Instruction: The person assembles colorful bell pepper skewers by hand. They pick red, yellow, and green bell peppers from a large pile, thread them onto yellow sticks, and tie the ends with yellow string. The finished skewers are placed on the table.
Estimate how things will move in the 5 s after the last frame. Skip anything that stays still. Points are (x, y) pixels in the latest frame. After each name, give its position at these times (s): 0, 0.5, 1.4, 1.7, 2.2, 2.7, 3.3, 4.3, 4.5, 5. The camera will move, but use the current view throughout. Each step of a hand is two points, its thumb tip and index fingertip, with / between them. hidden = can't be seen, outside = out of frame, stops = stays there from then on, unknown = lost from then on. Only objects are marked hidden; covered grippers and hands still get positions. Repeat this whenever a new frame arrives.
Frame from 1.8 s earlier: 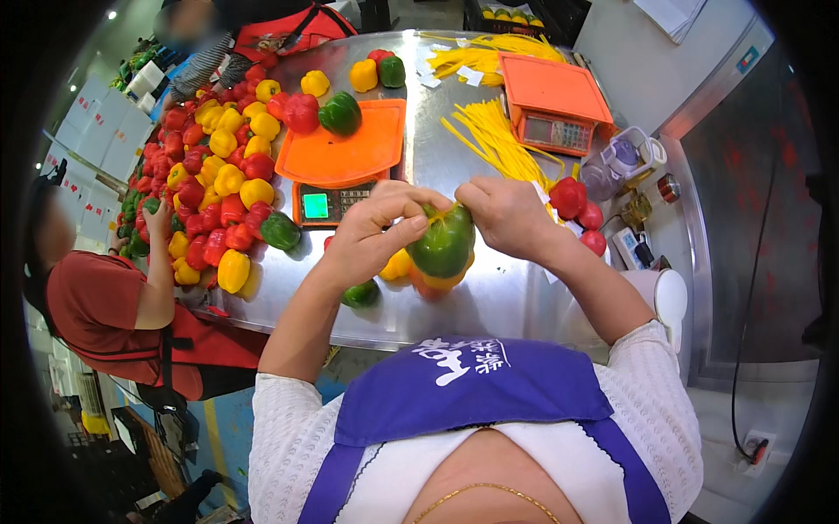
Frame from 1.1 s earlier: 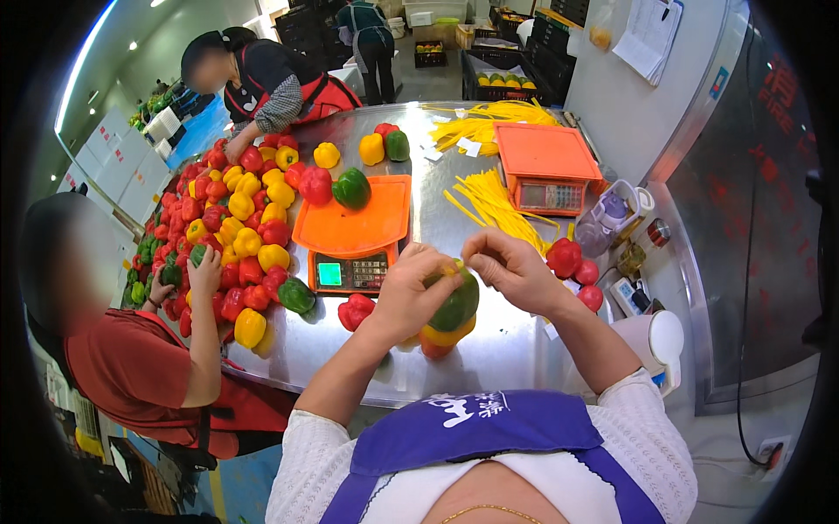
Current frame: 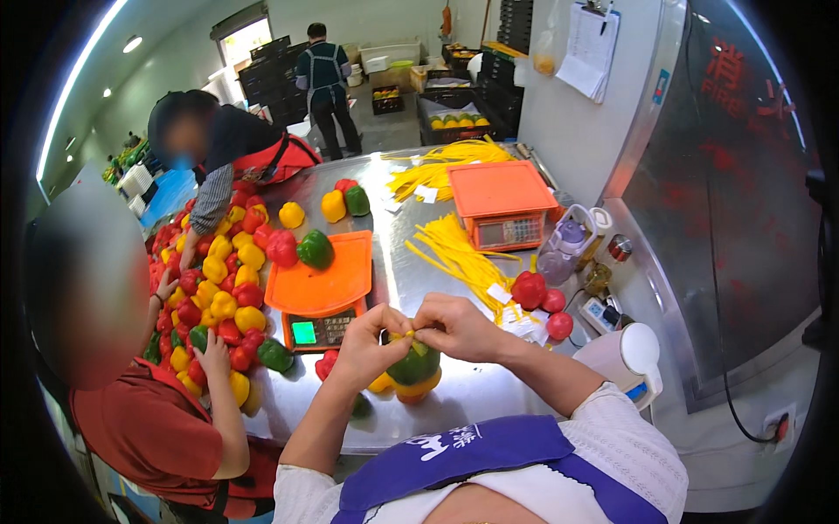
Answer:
netted pack of three bell peppers: (414, 372) (417, 375) (421, 371) (424, 371) (427, 367) (428, 354) (438, 308) (476, 173) stops
red bell pepper: (326, 364) (326, 364) (326, 364) (326, 364) (326, 364) (326, 364) (326, 364) (353, 367) (412, 360) (459, 354)
yellow bell pepper: (380, 381) (380, 381) (380, 381) (380, 381) (380, 381) (380, 381) (380, 381) (387, 364) (443, 368) (498, 369)
green bell pepper: (361, 406) (361, 406) (361, 406) (361, 406) (361, 406) (361, 406) (361, 406) (361, 406) (429, 363) (459, 378)
left hand: (406, 344)/(395, 335) (411, 331)/(406, 327) (413, 324)/(411, 320) (415, 324)/(413, 320) (411, 327)/(412, 320) (416, 361)/(390, 322) (414, 278)/(407, 264) (370, 385)/(337, 360) (426, 382)/(397, 348) (466, 377)/(441, 339)
right hand: (422, 335)/(423, 330) (422, 333)/(424, 328) (431, 315)/(428, 315) (425, 324)/(421, 317) (428, 312)/(433, 318) (438, 302)/(440, 309) (459, 332)/(444, 305) (401, 394)/(381, 360) (444, 385)/(432, 359) (493, 299)/(498, 292)

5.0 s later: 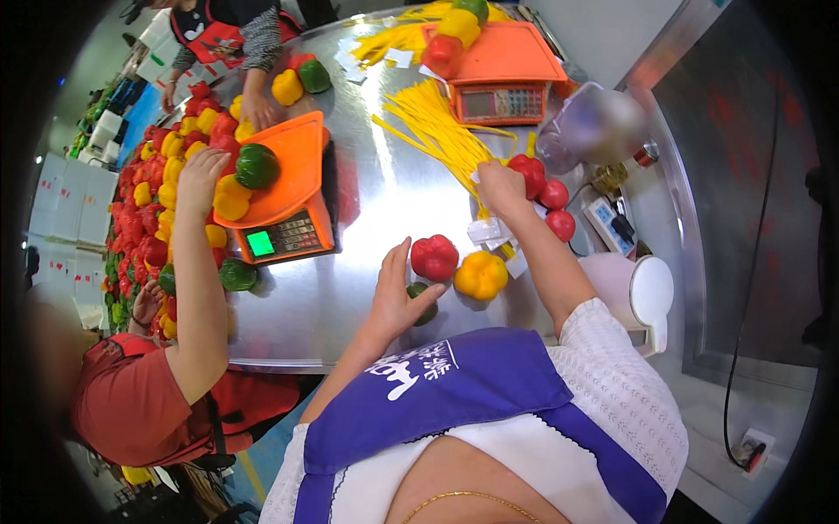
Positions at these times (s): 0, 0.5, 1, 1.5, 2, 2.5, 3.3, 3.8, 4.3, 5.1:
yellow mesh sleeve with white label: hidden (394, 258) (409, 310) (495, 371) (499, 315) (524, 308) (495, 305) (505, 312) (492, 311) (479, 332)
left hand: (437, 288)/(407, 241) (379, 214)/(406, 209) (260, 232)/(279, 229) (522, 315)/(519, 291) (498, 326)/(489, 318) (525, 313)/(521, 312) (480, 314)/(487, 317) (492, 338)/(487, 327) (486, 336)/(483, 328) (456, 329)/(460, 324)
right hand: (478, 184)/(483, 175) (422, 291)/(415, 289) (509, 335)/(512, 329) (487, 328)/(481, 310) (519, 303)/(517, 295) (530, 303)/(534, 294) (513, 264)/(502, 270) (516, 244)/(509, 260) (513, 263)/(484, 260) (496, 319)/(486, 315)

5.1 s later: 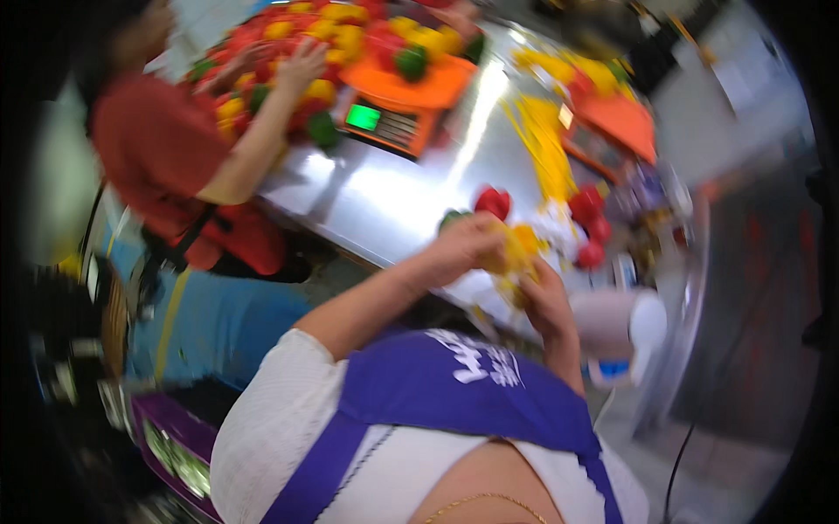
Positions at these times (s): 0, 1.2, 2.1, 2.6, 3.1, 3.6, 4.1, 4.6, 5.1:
red bell pepper: (493, 203) (493, 203) (493, 203) (493, 203) (486, 212) (536, 231) (536, 237) (535, 241) (527, 243)
yellow bell pepper: (519, 245) (519, 245) (519, 245) (519, 245) (519, 245) (519, 245) (519, 245) (523, 259) (514, 262)
yellow mesh sleeve with white label: (511, 269) (508, 279) (503, 269) (504, 229) (487, 211) (537, 230) (534, 238) (531, 245) (523, 249)
left hand: (505, 242)/(507, 246) (502, 266)/(501, 270) (502, 255)/(500, 258) (496, 209)/(499, 209) (490, 193)/(495, 202) (529, 204)/(529, 213) (527, 213)/(528, 219) (518, 210)/(520, 215) (515, 210)/(510, 221)
right hand: (525, 273)/(518, 268) (533, 268)/(523, 257) (519, 265)/(532, 250) (528, 229)/(530, 224) (515, 214)/(516, 220) (561, 225)/(557, 232) (557, 237)/(553, 235) (566, 239)/(557, 236) (544, 241)/(534, 240)

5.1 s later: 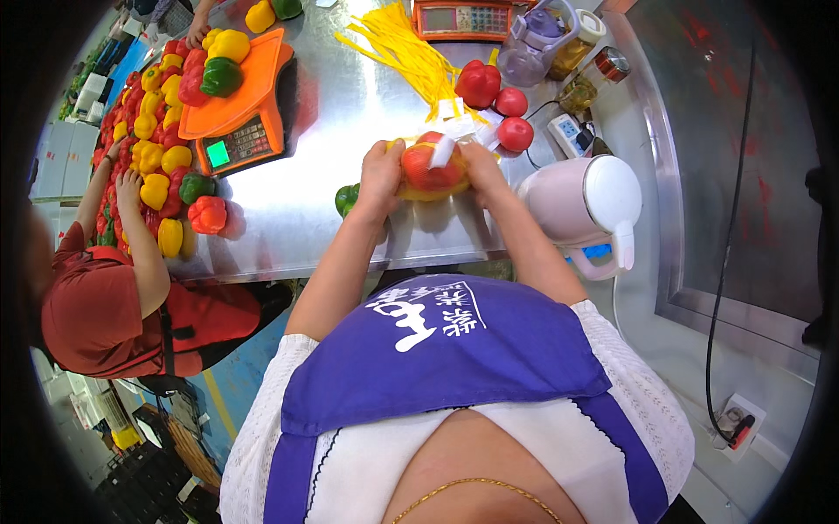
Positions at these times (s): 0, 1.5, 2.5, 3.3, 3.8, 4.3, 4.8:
red bell pepper: (431, 164) (379, 193) (382, 190) (433, 179) (378, 114) (298, 146) (292, 195)
yellow bell pepper: (430, 190) (352, 221) (360, 216) (394, 190) (329, 88) (284, 139) (284, 184)
green bell pepper: (349, 200) hidden hidden hidden hidden (287, 96) (281, 152)
yellow mesh sleeve with white label: (431, 172) (370, 198) (374, 201) (417, 185) (363, 95) (326, 108) (312, 161)
left hand: (396, 141)/(398, 155) (333, 175)/(341, 188) (342, 198)/(353, 210) (354, 176)/(358, 186) (314, 58)/(328, 68) (318, 64)/(301, 66) (317, 126)/(309, 106)
right hand: (449, 149)/(440, 154) (391, 148)/(382, 159) (381, 172)/(372, 180) (408, 184)/(407, 174) (377, 34)/(377, 40) (346, 11)/(344, 14) (343, 76)/(341, 71)

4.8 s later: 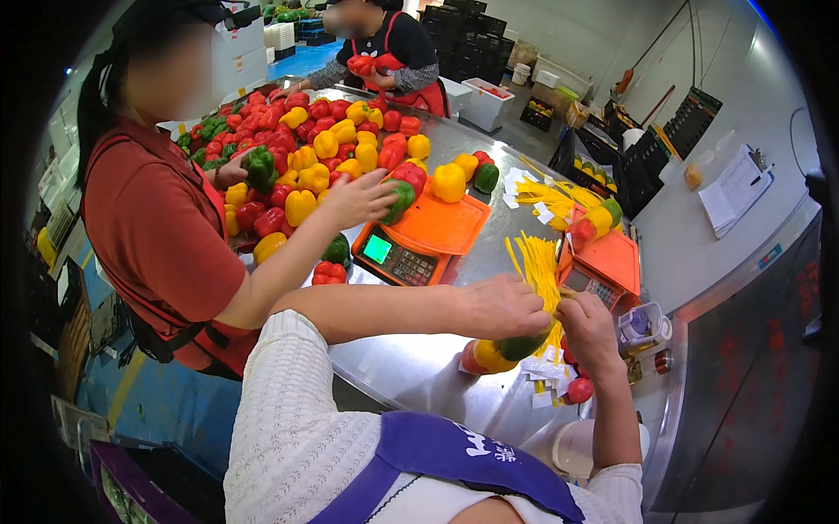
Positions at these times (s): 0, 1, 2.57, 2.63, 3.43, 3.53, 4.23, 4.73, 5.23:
red bell pepper: (473, 358) (468, 348) hidden hidden (411, 363) (412, 367) (422, 362) hidden hidden
yellow bell pepper: (494, 354) (486, 350) (457, 381) (456, 380) (463, 381) (468, 387) (457, 365) (469, 373) (489, 386)
green bell pepper: (522, 341) (517, 348) (492, 384) (492, 383) (492, 380) (492, 382) (515, 382) (533, 363) (517, 378)
yellow mesh sleeve with white label: (505, 348) (498, 349) (464, 382) (465, 381) (470, 380) (474, 384) (462, 366) (562, 346) (535, 371)
left hand: (528, 333)/(533, 318) (591, 316)/(604, 296) (449, 396)/(457, 359) (447, 398)/(455, 360) (462, 403)/(471, 362) (472, 401)/(478, 366) (511, 394)/(522, 361) (540, 380)/(552, 343) (540, 363)/(551, 345)
right hand: (560, 315)/(564, 313) (562, 309)/(550, 314) (539, 356)/(530, 362) (536, 355)/(526, 361) (532, 352)/(522, 357) (533, 352)/(524, 358) (553, 351)/(546, 355) (557, 328)/(543, 338) (540, 346)/(533, 352)

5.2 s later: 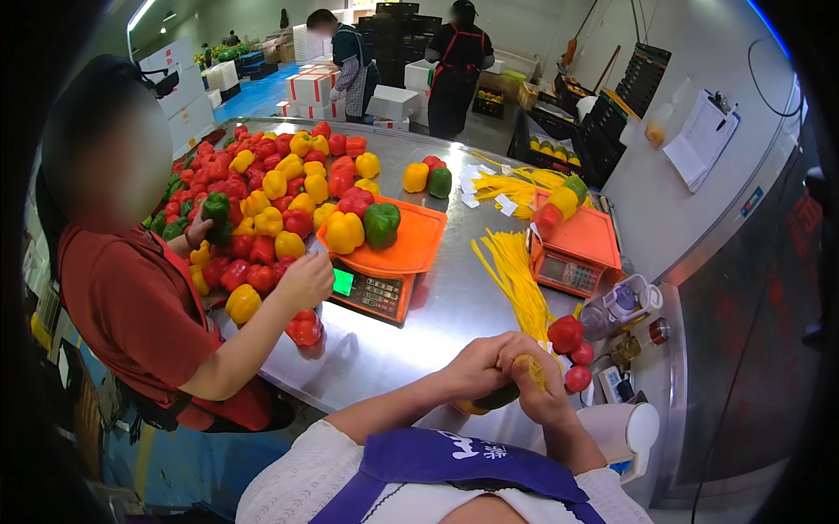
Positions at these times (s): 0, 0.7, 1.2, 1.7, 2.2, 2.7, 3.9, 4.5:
yellow bell pepper: (469, 406) (464, 407) (467, 407) (470, 409) (472, 406) (476, 407) (489, 398) (502, 392)
green bell pepper: (497, 393) (493, 388) (493, 388) (498, 387) (501, 385) (501, 386) (503, 375) (514, 374)
yellow mesh sleeve with white label: (514, 383) (489, 393) (487, 395) (490, 395) (493, 394) (493, 395) (496, 386) (508, 382)
left hand: (520, 370)/(529, 349) (511, 378)/(513, 366) (512, 370)/(512, 363) (513, 368)/(514, 363) (514, 370)/(515, 363) (516, 377)/(516, 366) (504, 360)/(507, 356) (500, 356)/(525, 352)
right hand: (511, 360)/(505, 367) (564, 343)/(547, 355) (527, 370)/(531, 348) (529, 361)/(534, 344) (543, 363)/(540, 345) (548, 354)/(541, 353) (530, 353)/(535, 337) (535, 353)/(534, 343)

